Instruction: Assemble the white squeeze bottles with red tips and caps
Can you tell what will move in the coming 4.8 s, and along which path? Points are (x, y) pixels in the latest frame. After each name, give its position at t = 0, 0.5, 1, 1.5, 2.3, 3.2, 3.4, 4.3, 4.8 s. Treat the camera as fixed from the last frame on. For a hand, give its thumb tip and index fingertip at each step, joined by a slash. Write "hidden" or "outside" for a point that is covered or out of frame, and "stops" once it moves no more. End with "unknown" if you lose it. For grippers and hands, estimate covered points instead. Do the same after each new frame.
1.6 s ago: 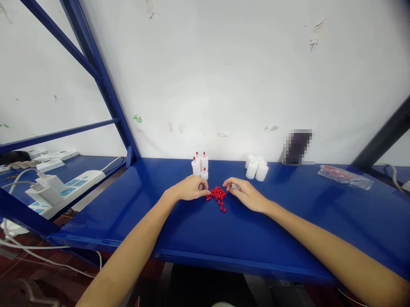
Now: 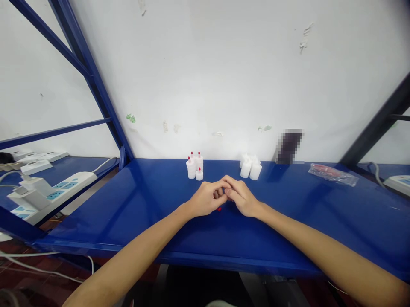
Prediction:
stack of white nozzle caps: (231, 191) (231, 190) (233, 189) (235, 188) (232, 191) (274, 155) (269, 156) (256, 168) (256, 174)
white nozzle cap: hidden (214, 172) (199, 169) stops
small red tip: hidden (210, 169) (199, 165) stops
small red tip: hidden hidden hidden hidden (203, 195) (205, 178) stops
left hand: (228, 196)/(230, 193) (212, 171)/(210, 172) (199, 168)/(200, 163) (201, 187)/(203, 189) (204, 197)/(204, 196) (204, 182)/(205, 182) stops
right hand: (224, 189)/(223, 192) (226, 181)/(222, 179) (221, 186)/(222, 193) (225, 186)/(230, 193) (228, 183)/(223, 187) (272, 154)/(275, 149) (270, 153)/(273, 150) (257, 160)/(258, 157) (258, 163)/(257, 161)

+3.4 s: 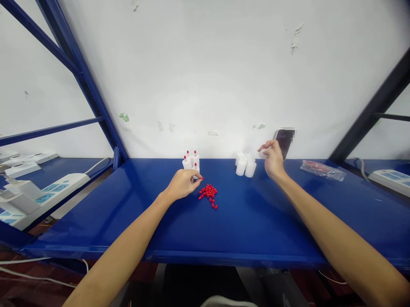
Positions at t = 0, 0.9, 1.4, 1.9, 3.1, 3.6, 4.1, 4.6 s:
stack of white nozzle caps: (263, 153) (251, 166) (251, 171) (234, 183) (227, 188) (228, 189) (230, 184) (235, 183)
small red tip: (201, 178) (202, 179) (202, 178) (204, 179) (221, 184) (202, 169) (187, 157) (194, 160)
left hand: (200, 180)/(201, 181) (200, 181)/(202, 181) (200, 181)/(202, 180) (202, 182)/(205, 181) (218, 190)/(223, 189) (221, 194)/(226, 191) (193, 158)/(192, 161) (195, 163)/(195, 160)
right hand: (264, 151)/(267, 148) (252, 158)/(253, 155) (253, 161)/(252, 159) (233, 176)/(229, 172) (220, 189)/(225, 195) (218, 187)/(221, 198) (219, 181)/(225, 188) (221, 178)/(231, 182)

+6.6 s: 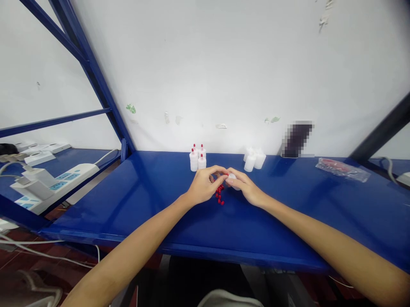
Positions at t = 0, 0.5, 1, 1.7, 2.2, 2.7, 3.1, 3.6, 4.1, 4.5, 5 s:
stack of white nozzle caps: (233, 178) (234, 179) (235, 180) (232, 182) (235, 177) (235, 181) (235, 184) (235, 187) (235, 185) (235, 182) (234, 178)
white nozzle cap: hidden hidden hidden hidden hidden hidden hidden hidden (221, 176) (192, 175) hidden
small red tip: (227, 174) hidden hidden (201, 149) stops
small red tip: hidden hidden hidden hidden hidden (209, 188) (225, 182) (222, 184) (203, 174) (191, 168) hidden
left hand: (227, 177)/(229, 175) (229, 180)/(232, 178) (231, 180)/(232, 178) (200, 152)/(201, 151) (208, 188)/(203, 188) (210, 189)/(207, 188) (224, 186)/(223, 185) (225, 188)/(230, 188) (216, 174)/(212, 178) (196, 168)/(188, 172) (210, 184)/(210, 185)
right hand: (226, 177)/(227, 183) (226, 176)/(230, 187) (226, 176)/(231, 187) (226, 173)/(223, 179) (225, 175)/(227, 184) (227, 174)/(228, 181) (228, 179)/(235, 192) (224, 185)/(228, 194) (229, 176)/(227, 185) (228, 177)/(228, 186) (232, 172)/(229, 180)

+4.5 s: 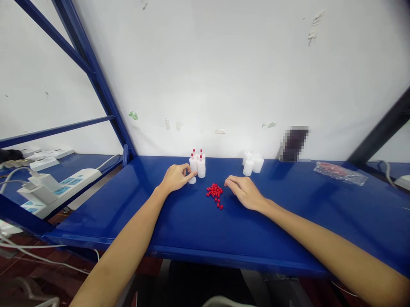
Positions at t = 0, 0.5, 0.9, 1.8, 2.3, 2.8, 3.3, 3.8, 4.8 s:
stack of white nozzle caps: (234, 186) (233, 182) (233, 182) (232, 189) (233, 193) (233, 186) (238, 183) (243, 180) (235, 188)
white nozzle cap: hidden hidden hidden hidden hidden (221, 181) (193, 174) (193, 175) (192, 177)
small red tip: hidden hidden (209, 195) (226, 186) (221, 182) (216, 177) (191, 168) (191, 169) (191, 172)
small red tip: hidden hidden hidden hidden hidden hidden hidden (208, 188) (223, 178)
left hand: (196, 173)/(189, 176) (209, 188)/(210, 190) (211, 198)/(208, 195) (228, 189)/(226, 188) (226, 195)/(231, 195) (215, 176)/(216, 179) (196, 170)/(190, 173) (206, 187)/(205, 188) (222, 179)/(222, 179)
right hand: (227, 181)/(228, 190) (231, 176)/(228, 184) (231, 183)/(228, 186) (230, 192)/(232, 195) (223, 192)/(234, 198) (229, 181)/(225, 183) (230, 180)/(229, 188) (241, 174)/(238, 178) (233, 179)/(230, 189)

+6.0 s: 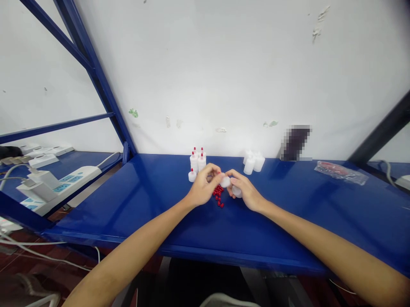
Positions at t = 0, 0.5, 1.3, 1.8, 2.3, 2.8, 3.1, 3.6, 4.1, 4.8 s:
stack of white nozzle caps: (236, 190) (240, 182) (259, 148) (248, 163) (247, 164) (245, 167) (243, 170) (238, 176) (236, 181) (229, 181)
white nozzle cap: (225, 182) (193, 167) hidden hidden hidden hidden (191, 171) stops
small red tip: (222, 175) (191, 160) (191, 164) stops
small red tip: hidden hidden hidden hidden hidden hidden hidden hidden (210, 184) (225, 174)
left hand: (222, 174)/(220, 176) (191, 163)/(189, 164) (199, 169)/(197, 174) (207, 177)/(204, 183) (208, 177)/(205, 184) (208, 178)/(205, 185) (210, 183)/(210, 186) (208, 187)/(214, 189) (206, 186)/(212, 187) (224, 178)/(229, 176)
right hand: (229, 178)/(226, 182) (225, 181)/(237, 188) (258, 143)/(257, 142) (250, 150)/(249, 150) (250, 150)/(248, 151) (246, 154)/(245, 155) (242, 157)/(242, 157) (234, 164)/(233, 166) (231, 174)/(226, 179) (225, 180)/(225, 185)

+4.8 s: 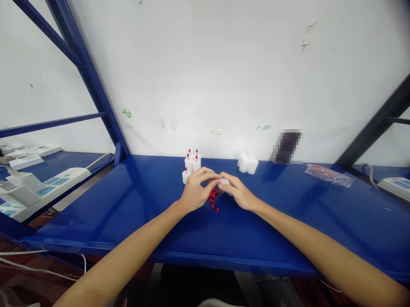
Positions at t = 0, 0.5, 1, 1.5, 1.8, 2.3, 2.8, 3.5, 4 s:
stack of white nozzle caps: (224, 184) (224, 186) (226, 189) (225, 189) (234, 183) (237, 186) (232, 184) (227, 182) (226, 186)
white nozzle cap: hidden hidden hidden (222, 186) (188, 166) (188, 172) stops
small red tip: (219, 177) (219, 178) (218, 179) (218, 180) (183, 161) (187, 166) stops
small red tip: hidden hidden hidden hidden hidden hidden (216, 197) (218, 186) (220, 182)
left hand: (219, 180)/(223, 179) (219, 184)/(225, 183) (222, 187)/(228, 182) (217, 181)/(219, 181) (184, 164)/(183, 165) (187, 168)/(187, 167) (212, 200)/(216, 202) (214, 190)/(218, 189) (218, 187)/(221, 185)
right hand: (220, 183)/(220, 188) (219, 183)/(222, 192) (220, 183)/(222, 192) (221, 180)/(224, 192) (222, 174)/(228, 185) (230, 173)/(232, 183) (225, 178)/(220, 176) (218, 183)/(217, 185) (217, 189)/(220, 191)

